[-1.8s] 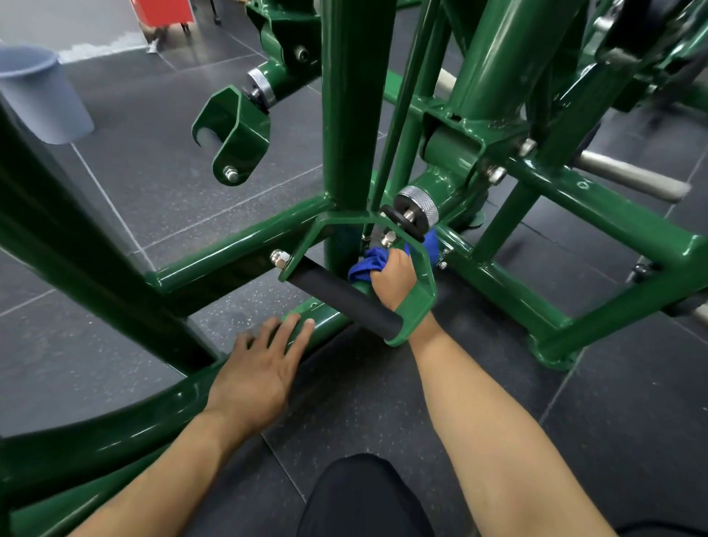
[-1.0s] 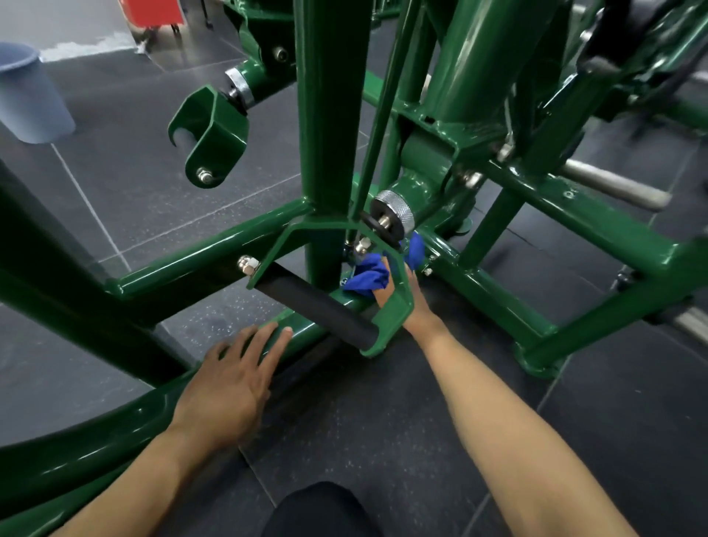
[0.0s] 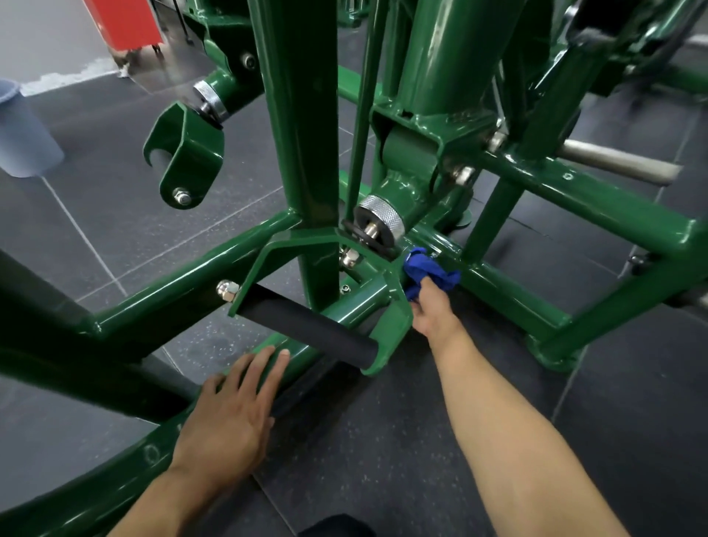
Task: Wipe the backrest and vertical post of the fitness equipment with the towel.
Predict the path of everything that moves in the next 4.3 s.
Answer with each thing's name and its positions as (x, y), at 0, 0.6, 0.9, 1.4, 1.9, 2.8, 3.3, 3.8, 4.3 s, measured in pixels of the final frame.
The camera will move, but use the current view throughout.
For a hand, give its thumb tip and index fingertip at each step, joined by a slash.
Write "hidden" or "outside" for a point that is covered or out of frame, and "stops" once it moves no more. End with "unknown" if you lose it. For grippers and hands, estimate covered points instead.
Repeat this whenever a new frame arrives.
blue towel: (426, 271) (359, 315) (381, 300) (359, 346) (438, 242) (473, 192) (480, 190) (459, 199) (453, 199)
left hand: (264, 429)/(273, 356) (274, 424)/(278, 346) (278, 413)/(280, 342) (287, 420)/(282, 339) (236, 352)/(234, 300) (285, 357)/(282, 213) (272, 344)/(267, 215) (269, 356)/(261, 221) (265, 357)/(259, 220)
right hand: (412, 274)/(408, 276) (347, 332)/(341, 326) (360, 311)/(358, 312) (388, 328)/(362, 324) (455, 234)/(406, 230) (442, 216)/(421, 212) (480, 160)/(437, 141) (463, 160)/(423, 138) (455, 166)/(395, 150)

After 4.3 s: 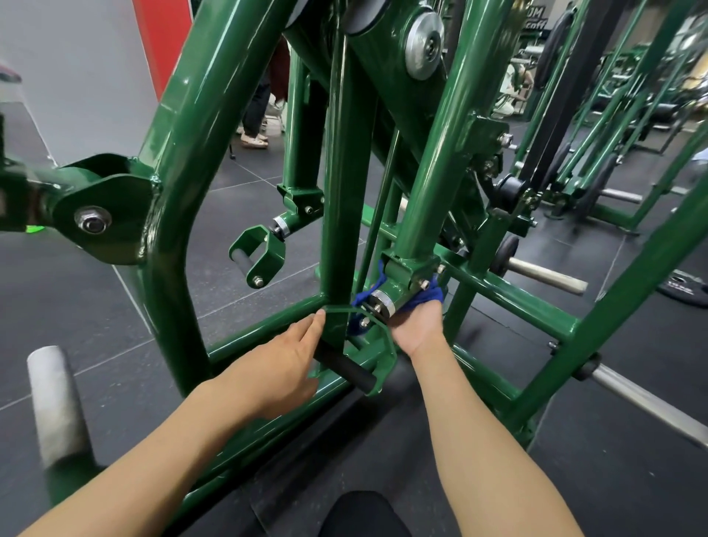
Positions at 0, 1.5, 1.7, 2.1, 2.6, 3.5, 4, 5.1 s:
blue towel: (420, 297) (423, 194) (442, 162) (423, 194) (451, 121) outside (397, 44) (460, 94)
left hand: (318, 372)/(323, 301) (332, 351)/(327, 303) (338, 340)/(334, 300) (337, 341)/(335, 308) (343, 330)/(343, 299) (339, 325)/(340, 302) (334, 330)/(334, 309) (342, 331)/(343, 303)
right hand: (421, 279)/(389, 269) (421, 211)/(439, 196) (434, 180)/(461, 161) (396, 203)/(465, 158) (431, 120)/(491, 80) outside (398, 68)/outside (439, 105)/(511, 63)

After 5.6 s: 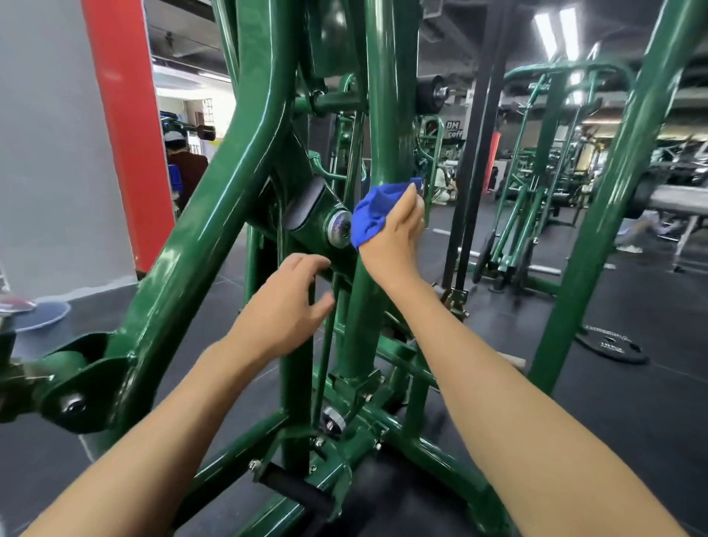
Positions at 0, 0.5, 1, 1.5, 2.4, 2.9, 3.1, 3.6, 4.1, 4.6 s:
blue towel: (379, 208) (384, 162) outside (383, 180) outside outside outside outside outside outside
left hand: (330, 291)/(327, 260) (347, 210)/(343, 176) (329, 128)/(329, 72) (333, 189)/(333, 148) outside outside outside outside outside outside
right hand: (362, 222)/(411, 189) (375, 168)/(419, 135) (375, 18)/outside (370, 196)/(418, 153) outside outside outside outside outside outside

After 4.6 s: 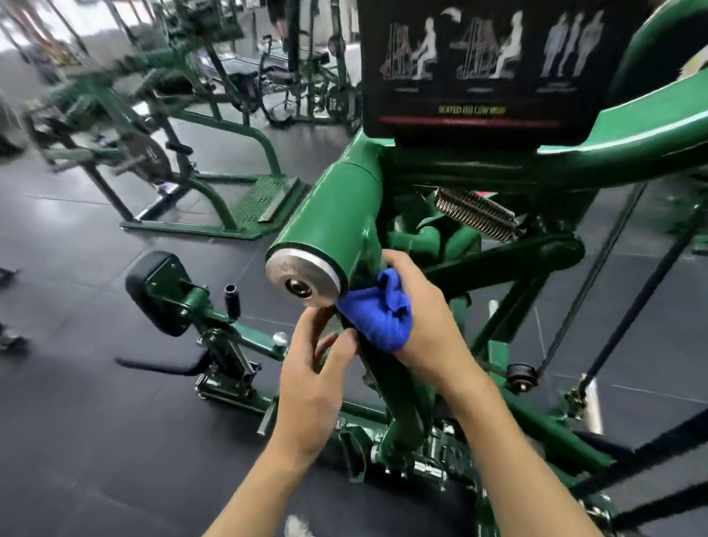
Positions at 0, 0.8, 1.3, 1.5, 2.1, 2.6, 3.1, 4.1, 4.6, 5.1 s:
blue towel: (378, 311) (395, 189) (406, 123) (329, 179) (350, 183) (396, 205) (399, 219) (296, 318) (373, 331) (434, 338)
left hand: (350, 334)/(348, 298) (254, 254)/(274, 226) (243, 210)/(275, 201) (231, 197)/(265, 184) (237, 178)/(251, 147) (295, 217)/(317, 218) (299, 202)/(316, 194) (268, 308)/(279, 268) (406, 368)/(409, 323) (439, 384)/(450, 330)
right hand: (354, 308)/(367, 264) (364, 162)/(336, 188) (391, 81)/(443, 85) (276, 200)/(291, 172) (329, 188)/(345, 154) (361, 188)/(332, 205) (392, 256)/(374, 246) (396, 271)/(379, 253) (430, 347)/(421, 343) (482, 344)/(489, 337)

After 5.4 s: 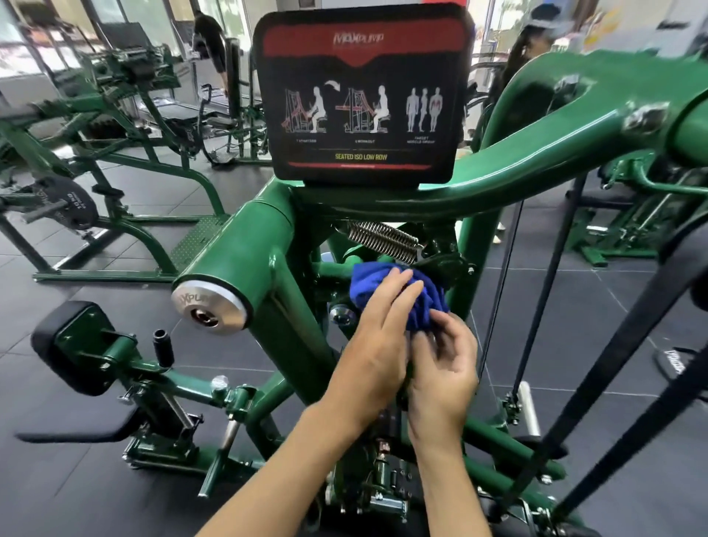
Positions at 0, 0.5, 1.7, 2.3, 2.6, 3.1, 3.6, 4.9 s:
blue towel: (396, 292) (415, 273) (368, 335) (385, 370) (388, 371) (372, 360) (359, 345) (383, 388)
left hand: (399, 329)/(411, 283) (411, 296)/(422, 261) (355, 386)/(362, 343) (347, 406)/(353, 390) (352, 408)/(358, 393) (331, 382)/(306, 359) (339, 364)/(308, 359) (337, 368)/(309, 366)
right hand: (419, 335)/(431, 314) (444, 305)/(457, 293) (362, 331)/(372, 310) (390, 382)/(391, 347) (388, 380)/(393, 359) (374, 361)/(381, 346) (345, 350)/(376, 328) (384, 390)/(400, 389)

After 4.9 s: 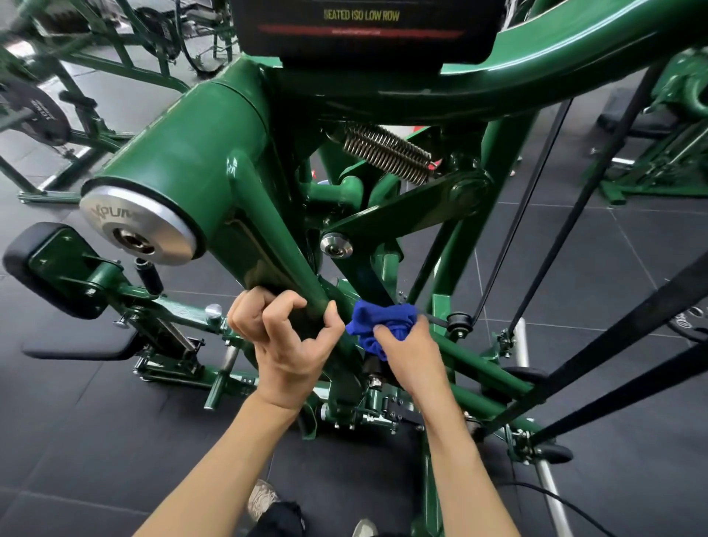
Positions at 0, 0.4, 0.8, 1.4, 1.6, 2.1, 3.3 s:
blue towel: (379, 324) (394, 314) (376, 236) (341, 215) (344, 187) (316, 161) (339, 181)
left hand: (328, 304)/(295, 301) (329, 302)/(294, 299) (319, 307)/(298, 298) (57, 146)/(105, 138) (173, 63)/(199, 79) (240, 134)/(253, 101) (226, 133)/(246, 104)
right hand: (379, 327)/(397, 326) (399, 310)/(405, 305) (387, 235)/(399, 220) (354, 231)/(358, 192) (357, 202)/(375, 159) (321, 189)/(310, 160) (339, 198)/(351, 188)

